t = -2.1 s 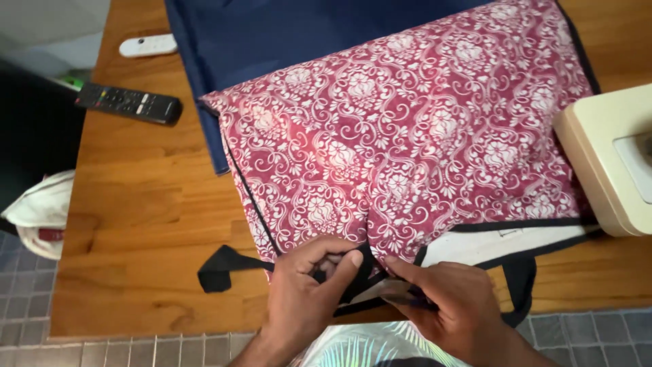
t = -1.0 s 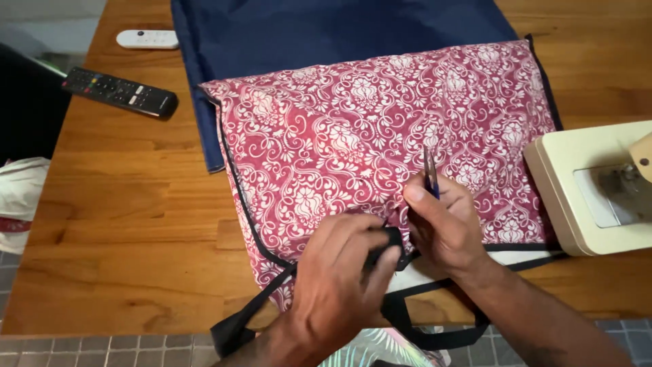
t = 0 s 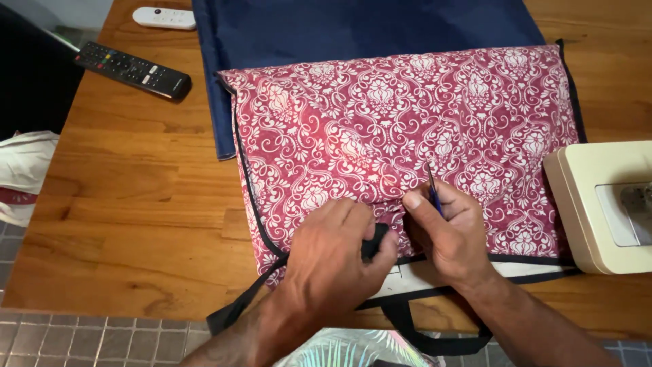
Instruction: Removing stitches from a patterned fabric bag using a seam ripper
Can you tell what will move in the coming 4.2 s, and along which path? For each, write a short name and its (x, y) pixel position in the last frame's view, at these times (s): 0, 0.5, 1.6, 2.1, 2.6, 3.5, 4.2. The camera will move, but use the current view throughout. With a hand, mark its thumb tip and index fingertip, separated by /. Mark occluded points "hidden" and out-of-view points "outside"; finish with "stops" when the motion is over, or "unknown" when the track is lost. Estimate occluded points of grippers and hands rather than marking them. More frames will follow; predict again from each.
pink and white patterned fabric bag: (402, 171) (398, 172) (387, 163) (406, 160) (431, 167) stops
blue-handled thread snips: (434, 194) (426, 196) (417, 254) (398, 271) (391, 270) (390, 274) (385, 266)
left hand: (394, 236)/(369, 237) (365, 220)/(370, 221) (370, 231)/(371, 228) (376, 244)/(375, 243) (382, 252)/(381, 248) stops
right hand: (408, 197)/(411, 210) (402, 199)/(407, 215) (407, 268)/(403, 234) (393, 271)/(380, 269) (391, 271)/(377, 294) (379, 268)/(373, 282) (386, 267)/(374, 291)

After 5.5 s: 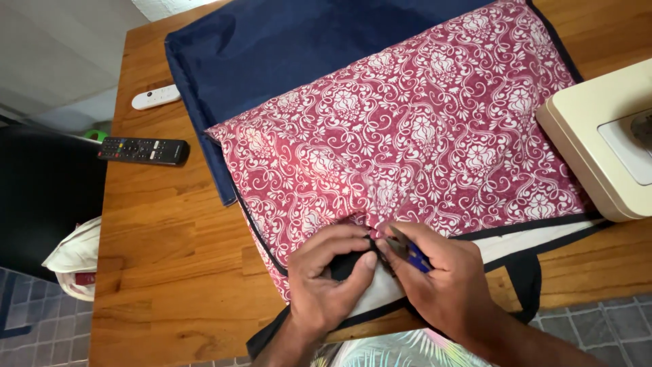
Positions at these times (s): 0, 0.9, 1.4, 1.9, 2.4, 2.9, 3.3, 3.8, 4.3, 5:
blue-handled thread snips: (410, 253) (420, 230) (406, 273) (402, 271) (404, 271) (397, 263) (396, 263) (400, 269) (398, 260) (433, 227)
left hand: (374, 253)/(371, 245) (365, 249)/(367, 248) (368, 249)/(370, 246) (374, 253)/(374, 246) (376, 257)/(375, 249) (373, 248)/(372, 245) (371, 250)/(371, 245) (373, 250)/(372, 245) (372, 247)/(370, 242) (368, 240)/(374, 247)
right hand: (380, 251)/(383, 234) (388, 231)/(386, 232) (394, 279)/(397, 289) (390, 273)/(391, 284) (391, 270)/(391, 289) (395, 268)/(394, 294) (389, 267)/(396, 294) (386, 266)/(391, 289) (401, 264)/(406, 290) (392, 226)/(397, 232)

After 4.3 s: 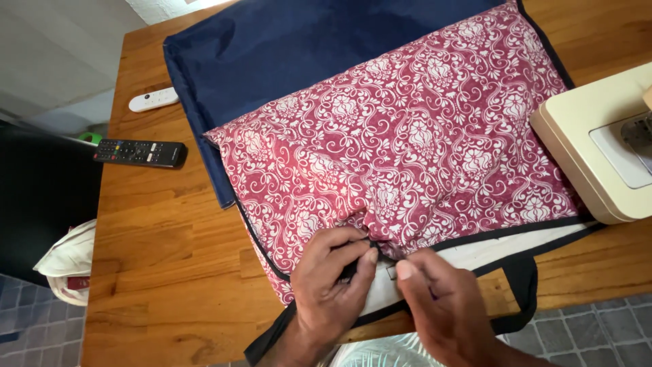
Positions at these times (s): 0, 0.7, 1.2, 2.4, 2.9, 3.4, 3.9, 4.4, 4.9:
blue-handled thread snips: (397, 263) (433, 230) (439, 225) (402, 263) (403, 263) (404, 265) (403, 262) (418, 235) (430, 222)
left hand: (373, 250)/(371, 245) (370, 243)/(375, 250) (375, 246)/(376, 247) (380, 261)/(380, 254) (379, 263)/(379, 255) (380, 265)/(380, 256) (380, 268)/(382, 256) (380, 261)/(380, 253) (369, 246)/(379, 241)
right hand: (401, 266)/(406, 293) (392, 229)/(397, 235) (415, 225)/(406, 225) (407, 272)/(412, 303) (410, 270)/(415, 304) (412, 272)/(419, 306) (410, 267)/(419, 302) (385, 241)/(396, 241) (392, 216)/(399, 227)

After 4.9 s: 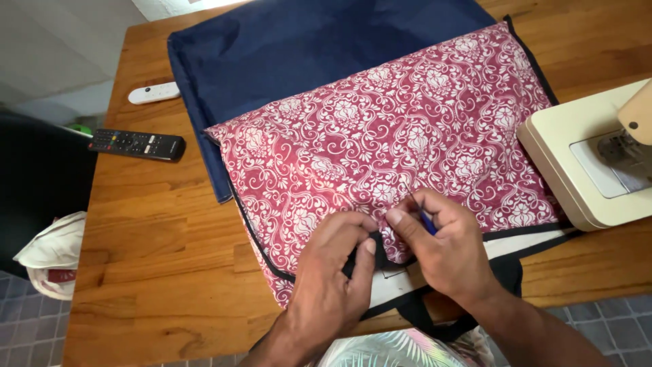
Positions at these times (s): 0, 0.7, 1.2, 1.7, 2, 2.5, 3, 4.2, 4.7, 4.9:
pink and white patterned fabric bag: (389, 166) (385, 164) (389, 165) (394, 165) (394, 164) (390, 166) (389, 164) (393, 195) (378, 187) (378, 187)
blue-handled thread snips: (426, 220) (400, 270) (391, 268) (391, 268) (410, 259) (432, 221) (437, 220) (394, 185) (401, 180) (394, 189)
left hand: (369, 239)/(377, 236) (371, 249)/(371, 250) (373, 257)/(371, 254) (378, 260)/(376, 255) (377, 261)/(373, 255) (369, 249)/(373, 249) (362, 245)/(371, 245) (345, 212)/(337, 195) (365, 227)/(345, 216) (354, 233)/(355, 225)
right hand: (389, 213)/(396, 225) (408, 273)/(400, 304) (398, 276)/(411, 307) (396, 273)/(411, 305) (417, 262)/(407, 283) (396, 219)/(400, 228) (413, 232)/(419, 207) (369, 206)/(373, 203) (373, 199)/(368, 192) (368, 215)/(352, 196)

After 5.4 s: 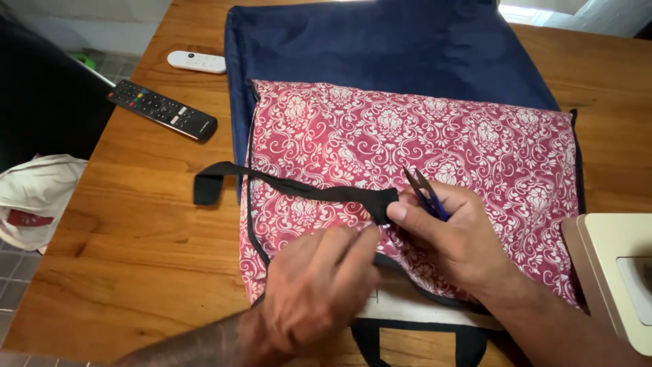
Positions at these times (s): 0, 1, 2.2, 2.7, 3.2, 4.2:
pink and white patterned fabric bag: (410, 202) (402, 201) (382, 199) stops
blue-handled thread snips: (429, 198) (420, 199) (400, 182) (394, 184) (395, 182) (389, 180)
left hand: (367, 255)/(376, 233) (363, 235)/(371, 228) (360, 241)/(362, 239) stops
right hand: (391, 211)/(406, 222) (398, 208)/(406, 234) (395, 203)/(372, 191) (390, 197)/(376, 201) (389, 195)/(376, 203) (390, 188)/(372, 204)

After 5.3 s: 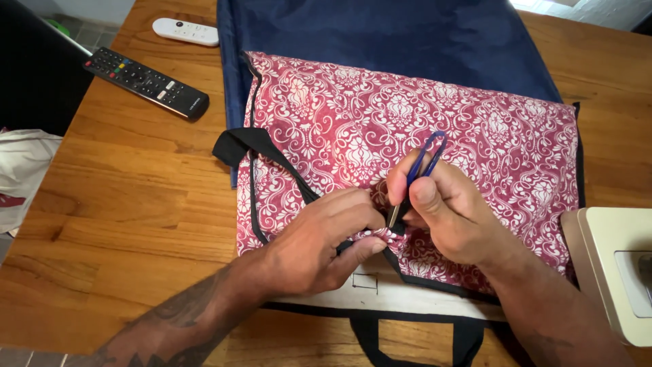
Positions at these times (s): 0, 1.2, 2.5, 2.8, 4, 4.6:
blue-handled thread snips: (416, 175) (423, 179) (451, 209) (453, 208) (450, 190) (480, 155)
left hand: (380, 244)/(385, 233) (382, 245)/(385, 238) (381, 243)/(382, 233) (381, 242)/(382, 234) (392, 230)/(386, 228) (391, 234)/(382, 225)
right hand: (419, 190)/(392, 203) (421, 196)/(398, 206) (436, 228)/(418, 216) (440, 224)/(417, 218) (399, 210)/(410, 217) (477, 151)/(430, 159)

